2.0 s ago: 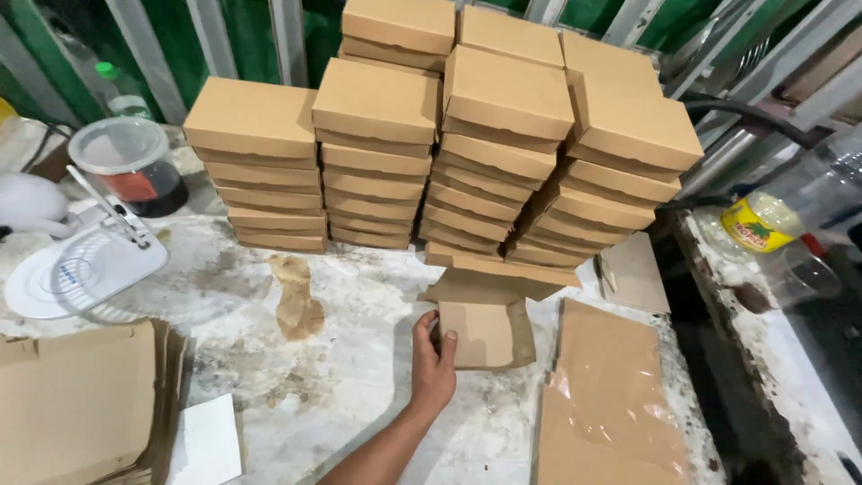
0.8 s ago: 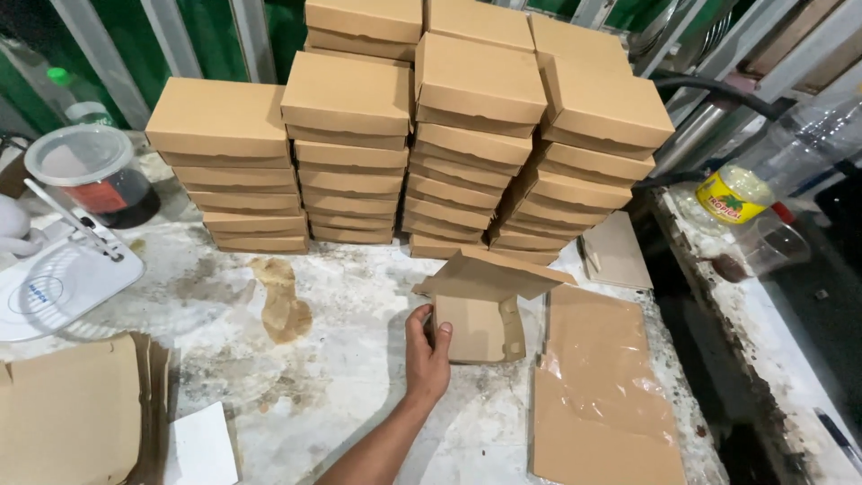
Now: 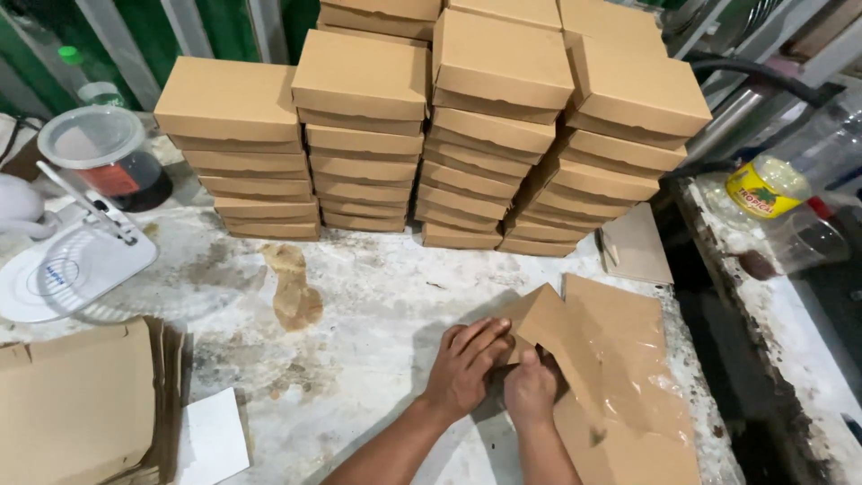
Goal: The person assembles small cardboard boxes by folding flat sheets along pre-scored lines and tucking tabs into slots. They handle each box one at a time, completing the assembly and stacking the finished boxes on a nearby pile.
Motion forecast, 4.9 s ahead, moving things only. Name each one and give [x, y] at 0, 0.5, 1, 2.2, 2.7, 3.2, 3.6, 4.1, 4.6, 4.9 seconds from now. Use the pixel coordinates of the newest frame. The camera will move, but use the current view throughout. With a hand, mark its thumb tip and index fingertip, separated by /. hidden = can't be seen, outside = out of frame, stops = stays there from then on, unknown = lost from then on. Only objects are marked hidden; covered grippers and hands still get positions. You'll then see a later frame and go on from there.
small brown cardboard box: [545, 348] [549, 336] [530, 345] [531, 344] [539, 349] [546, 350] [538, 339] [534, 330] stops
left hand: [497, 354]/[506, 340] [509, 363]/[506, 342] [467, 339]/[483, 323] [463, 333]/[480, 329] [465, 332]/[481, 328] [473, 337]/[475, 328] [475, 338]/[477, 332] [478, 340]/[476, 337] stops
right hand: [530, 350]/[528, 330] [549, 338]/[550, 326] [522, 343]/[509, 364] [514, 345]/[502, 359] [523, 342]/[505, 350] [503, 345]/[527, 325] [494, 348]/[492, 327] [494, 346]/[498, 323] [493, 350]/[499, 329] [495, 351]/[488, 338]

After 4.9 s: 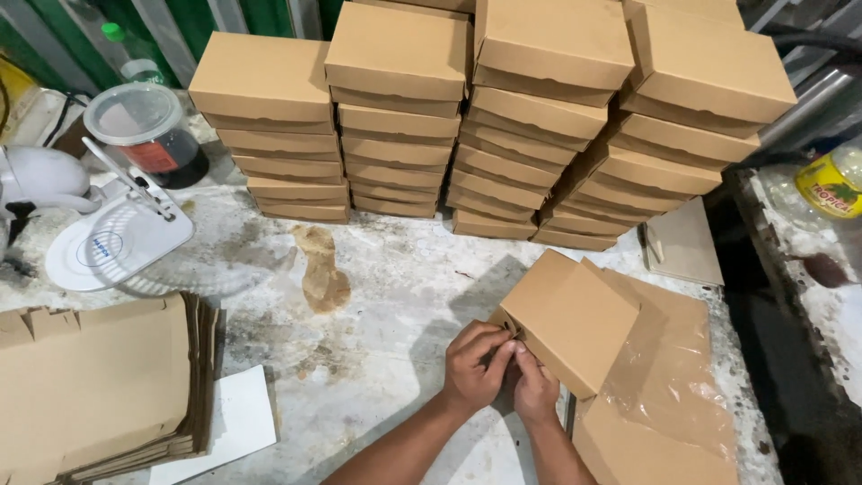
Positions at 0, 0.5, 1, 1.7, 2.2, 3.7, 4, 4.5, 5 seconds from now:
small brown cardboard box: [566, 323] [563, 320] [565, 351] [589, 368] [510, 293] [522, 358] [536, 349] [538, 308] [510, 363]
left hand: [511, 340]/[511, 334] [509, 342]/[514, 331] [513, 340]/[514, 333] [529, 359]/[540, 338] [463, 296]/[470, 299] [488, 315]/[487, 315] [494, 289]/[482, 265] [562, 332]/[552, 340] [539, 315]/[518, 342]
right hand: [522, 347]/[515, 333] [533, 337]/[531, 325] [526, 339]/[518, 321] [515, 345]/[529, 325] [594, 334]/[597, 328] [571, 324]/[572, 333] [614, 331]/[624, 323] [597, 313]/[606, 318] [555, 344]/[558, 338]

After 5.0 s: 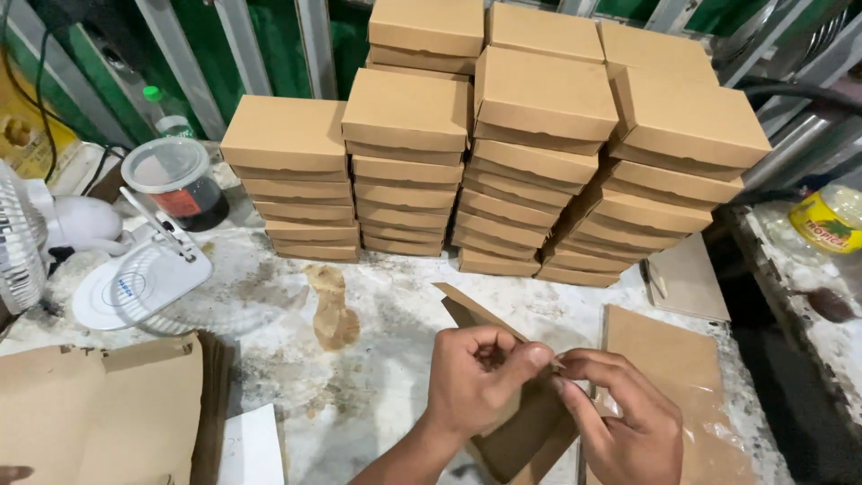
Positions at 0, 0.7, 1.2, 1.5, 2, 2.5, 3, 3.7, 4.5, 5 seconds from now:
small brown cardboard box: [519, 397] [530, 392] [506, 367] [517, 372] [498, 379] [515, 376] [517, 392] [561, 390] [577, 370] [583, 375]
left hand: [544, 350]/[525, 377] [541, 353]/[537, 352] [563, 362]/[560, 369] [569, 372]/[565, 380] [573, 372]/[566, 362] [570, 388]/[567, 383] [555, 374]/[550, 390] [522, 342]/[496, 288] [563, 363]/[574, 362] [563, 368]/[562, 358]
right hand: [562, 378]/[564, 373] [584, 364]/[584, 364] [584, 363]/[581, 361] [591, 370]/[587, 369] [589, 369]/[578, 362] [563, 396]/[576, 380] [539, 403]/[564, 363] [642, 375]/[653, 364] [609, 372]/[611, 385] [587, 368]/[577, 362]

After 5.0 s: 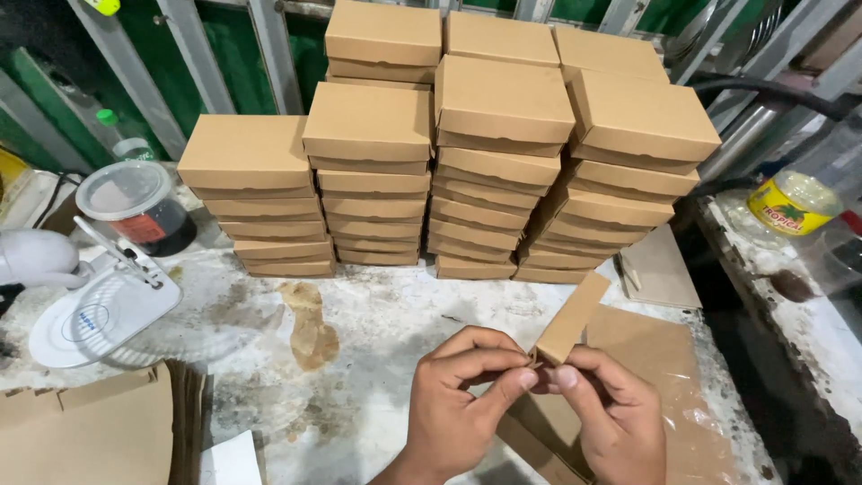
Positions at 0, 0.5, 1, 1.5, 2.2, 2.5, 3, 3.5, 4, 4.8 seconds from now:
small brown cardboard box: [555, 377] [568, 376] [570, 357] [569, 364] [582, 375] [555, 345] [607, 342] [631, 348] [620, 310] [559, 302]
left hand: [533, 372]/[531, 362] [538, 375]/[536, 364] [538, 385]/[545, 380] [545, 397]/[558, 383] [536, 385]/[542, 376] [430, 321]/[435, 314] [498, 369]/[503, 354] [490, 375]/[496, 366] [553, 407]/[559, 388] [514, 384]/[522, 354]
right hand: [560, 369]/[550, 363] [553, 380]/[550, 357] [554, 394]/[553, 371] [550, 379]/[542, 397] [530, 379]/[526, 372] [690, 409]/[698, 420] [623, 371]/[699, 328] [672, 387]/[772, 352] [636, 423]/[771, 336] [565, 383]/[562, 344]

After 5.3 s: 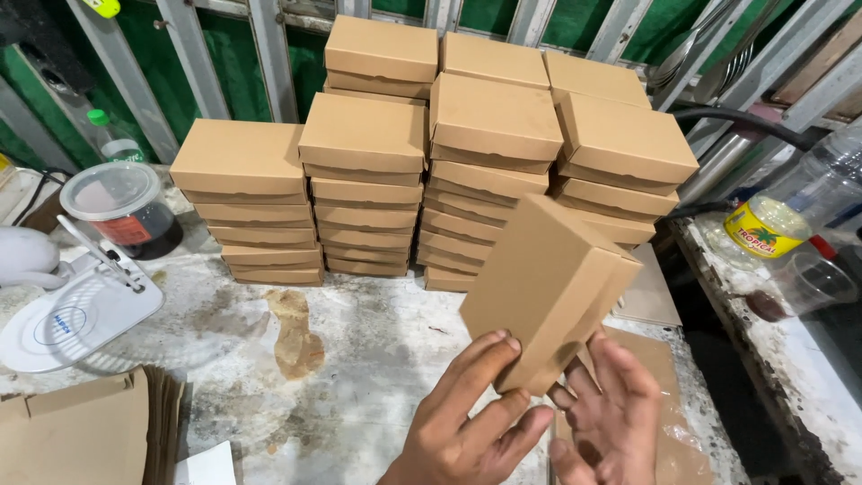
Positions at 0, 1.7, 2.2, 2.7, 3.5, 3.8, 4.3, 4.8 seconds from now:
small brown cardboard box: [550, 294] [365, 101] stops
left hand: [551, 405]/[524, 398] [289, 67]/[279, 53] [213, 130]/[179, 107] outside outside outside outside outside

